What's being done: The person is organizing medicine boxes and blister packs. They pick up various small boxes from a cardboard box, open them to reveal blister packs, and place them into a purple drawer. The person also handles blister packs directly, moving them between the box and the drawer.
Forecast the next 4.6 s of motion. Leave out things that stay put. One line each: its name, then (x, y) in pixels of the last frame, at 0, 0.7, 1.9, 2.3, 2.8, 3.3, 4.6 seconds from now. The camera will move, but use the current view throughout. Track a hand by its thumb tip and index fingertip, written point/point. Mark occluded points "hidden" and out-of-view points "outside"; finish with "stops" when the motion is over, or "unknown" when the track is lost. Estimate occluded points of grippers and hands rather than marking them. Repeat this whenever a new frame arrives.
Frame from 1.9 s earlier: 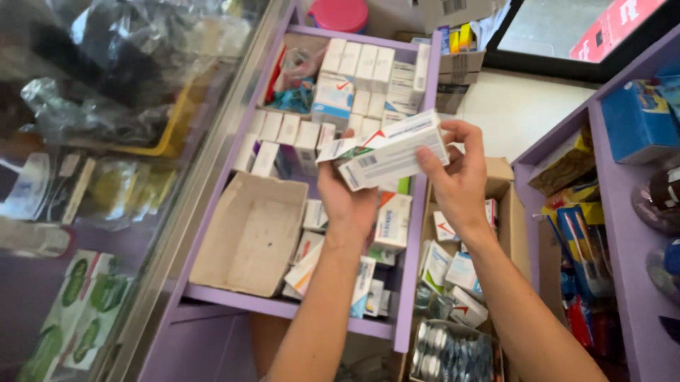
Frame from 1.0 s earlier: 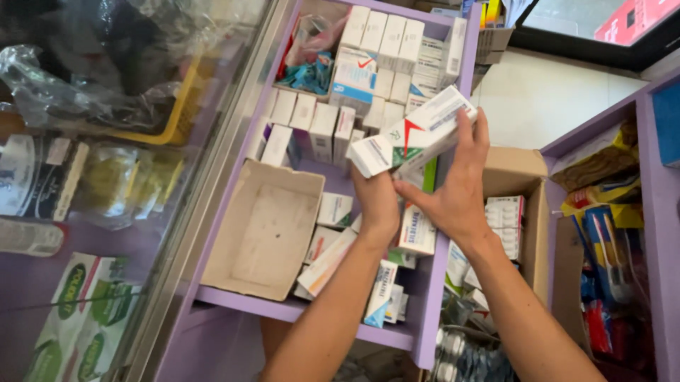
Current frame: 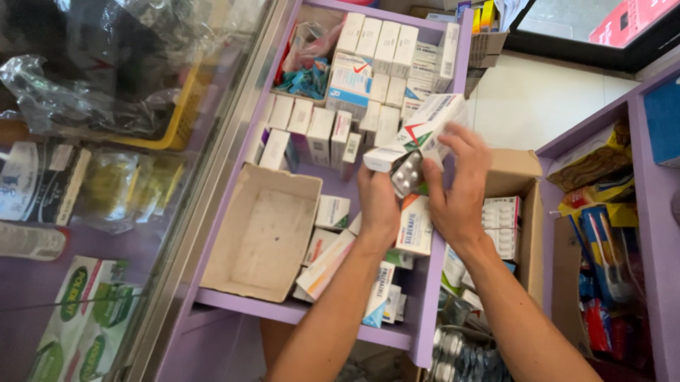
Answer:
white medicine box with red check mark and green corner: (416, 134) (412, 127) (408, 129) (407, 127) (404, 130) (403, 128) (386, 133)
left hand: (386, 150)/(401, 146) (380, 155)/(395, 142) (393, 152)/(389, 129) (392, 150)/(395, 133) (390, 152)/(390, 136) (393, 160)/(413, 158) (375, 148)/(389, 134)
right hand: (427, 161)/(445, 136) (397, 191)/(407, 159) (434, 165)/(420, 162) (448, 157)/(430, 159) (444, 158)/(426, 158) (447, 159)/(427, 167) (416, 183)/(417, 164)

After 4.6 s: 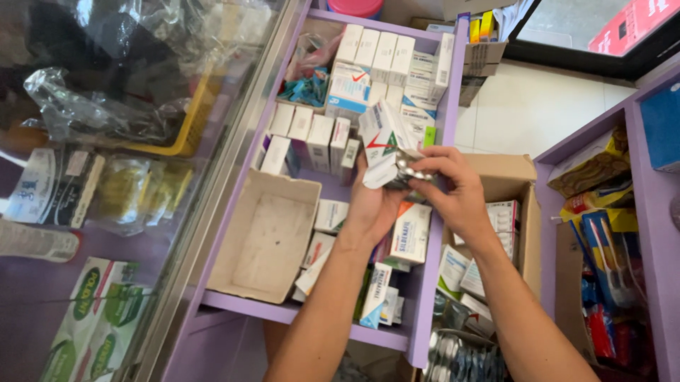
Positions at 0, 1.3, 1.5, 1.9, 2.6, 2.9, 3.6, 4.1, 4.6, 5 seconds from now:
white medicine box with red check mark and green corner: (387, 138) (388, 139) (389, 139) (395, 140) (393, 140) (392, 140) (392, 139) (398, 143) (399, 143) (408, 145)
left hand: (376, 152)/(390, 139) (384, 155)/(387, 142) (382, 155)/(390, 141) (376, 151)/(399, 140) (377, 152)/(396, 143) (378, 152)/(392, 139) (380, 154)/(393, 142) (389, 158)/(391, 146) (399, 162)/(396, 148) (417, 169)/(400, 143)
right hand: (415, 186)/(416, 168) (409, 187)/(415, 166) (419, 177)/(422, 167) (431, 165)/(434, 159) (414, 177)/(424, 160) (417, 174)/(425, 162) (411, 179)/(420, 164) (417, 182)/(432, 148) (415, 175)/(426, 153) (435, 160)/(432, 134)

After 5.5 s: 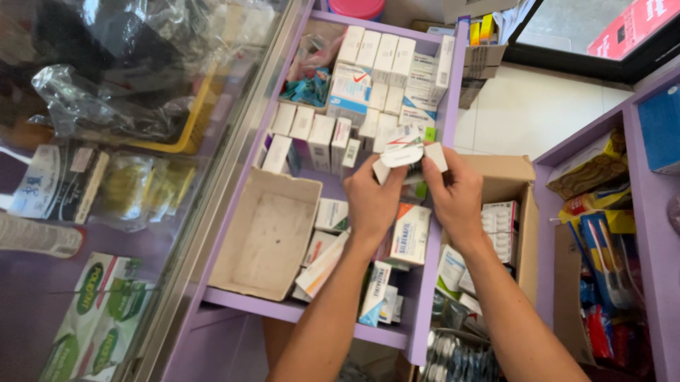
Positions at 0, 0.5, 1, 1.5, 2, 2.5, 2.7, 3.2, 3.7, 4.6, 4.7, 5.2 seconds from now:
white medicine box with red check mark and green corner: (404, 146) (404, 147) (393, 151) (393, 151) (392, 152) (391, 152) (389, 152) (386, 150) (391, 150) (411, 157) (412, 159) (424, 155)
left hand: (403, 160)/(397, 158) (405, 162)/(387, 153) (414, 162)/(379, 149) (410, 163)/(377, 147) (413, 165)/(377, 149) (414, 165)/(375, 149) (412, 164)/(372, 148) (406, 164)/(372, 144) (402, 166)/(378, 143) (390, 152)/(383, 130) (390, 153)/(385, 130) (402, 162)/(403, 129)
right hand: (426, 161)/(428, 145) (424, 163)/(426, 146) (426, 163)/(418, 151) (429, 161)/(417, 151) (428, 159)/(416, 148) (427, 160)/(414, 150) (426, 160)/(413, 149) (418, 161)/(410, 149) (425, 158)/(415, 145) (435, 156)/(427, 145) (434, 155)/(428, 137) (451, 161)/(444, 141)

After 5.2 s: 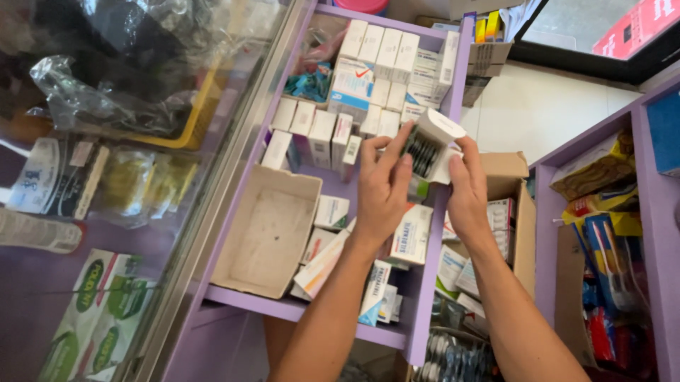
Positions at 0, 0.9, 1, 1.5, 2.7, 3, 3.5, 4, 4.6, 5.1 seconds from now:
left hand: (407, 159)/(408, 125) (419, 167)/(423, 137) (419, 168)/(423, 137) (421, 169)/(414, 137) (413, 158)/(412, 135) (417, 160)/(413, 135) (420, 163)/(414, 135) (419, 166)/(413, 136) (418, 164)/(413, 139) (416, 168)/(413, 142)
right hand: (456, 158)/(449, 138) (442, 163)/(447, 144) (443, 162)/(447, 151) (446, 160)/(445, 141) (435, 169)/(438, 143) (440, 166)/(440, 142) (449, 165)/(440, 143) (448, 161)/(439, 145) (450, 161)/(440, 148) (445, 163)/(439, 152)

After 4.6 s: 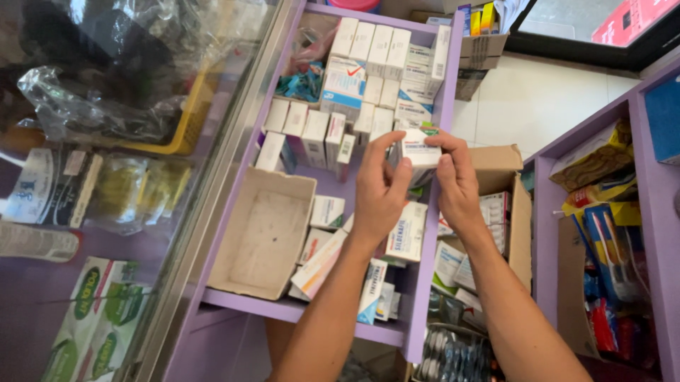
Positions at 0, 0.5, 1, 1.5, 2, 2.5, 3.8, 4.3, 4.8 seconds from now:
white medicine box with red check mark and green corner: (416, 154) (415, 155) (419, 152) (368, 151) (282, 150) (276, 160) (281, 155) stops
left hand: (407, 161)/(401, 136) (405, 165)/(402, 139) (409, 161)/(401, 137) (340, 131)/(347, 118) (271, 187)/(264, 177) (278, 192)/(272, 177) (286, 188)/(279, 174) (321, 179)/(320, 171) (326, 184)/(322, 177)
right hand: (440, 157)/(430, 144) (436, 159)/(429, 149) (438, 158)/(432, 145) (384, 186)/(383, 150) (290, 166)/(294, 137) (292, 173)/(292, 165) (348, 147)/(352, 139) (346, 166)/(338, 146) (341, 171)/(339, 165)

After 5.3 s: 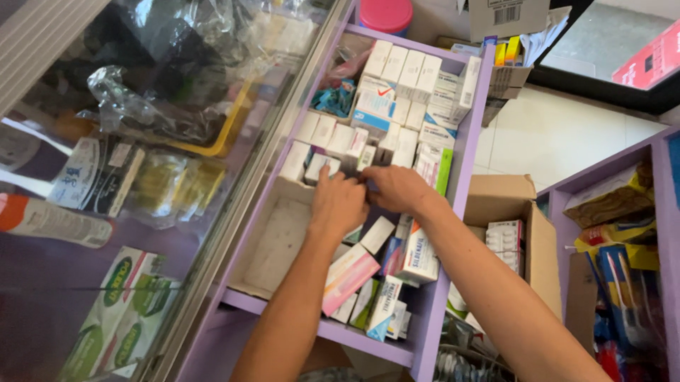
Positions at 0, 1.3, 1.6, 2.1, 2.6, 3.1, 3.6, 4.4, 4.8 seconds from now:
left hand: (361, 203)/(357, 196) (360, 199)/(358, 175) (360, 196)/(359, 174) (360, 197)/(356, 190) (360, 196)/(356, 188) (360, 197)/(354, 193) (359, 181)/(359, 178) (518, 274)/(512, 270) (504, 269)/(499, 265)
right hand: (370, 197)/(364, 181) (371, 192)/(371, 186) (372, 192)/(372, 186) (372, 193)/(369, 186) (372, 212)/(363, 187) (370, 211)/(362, 184) (373, 188)/(374, 186) (550, 265)/(547, 252) (532, 334)/(540, 289)

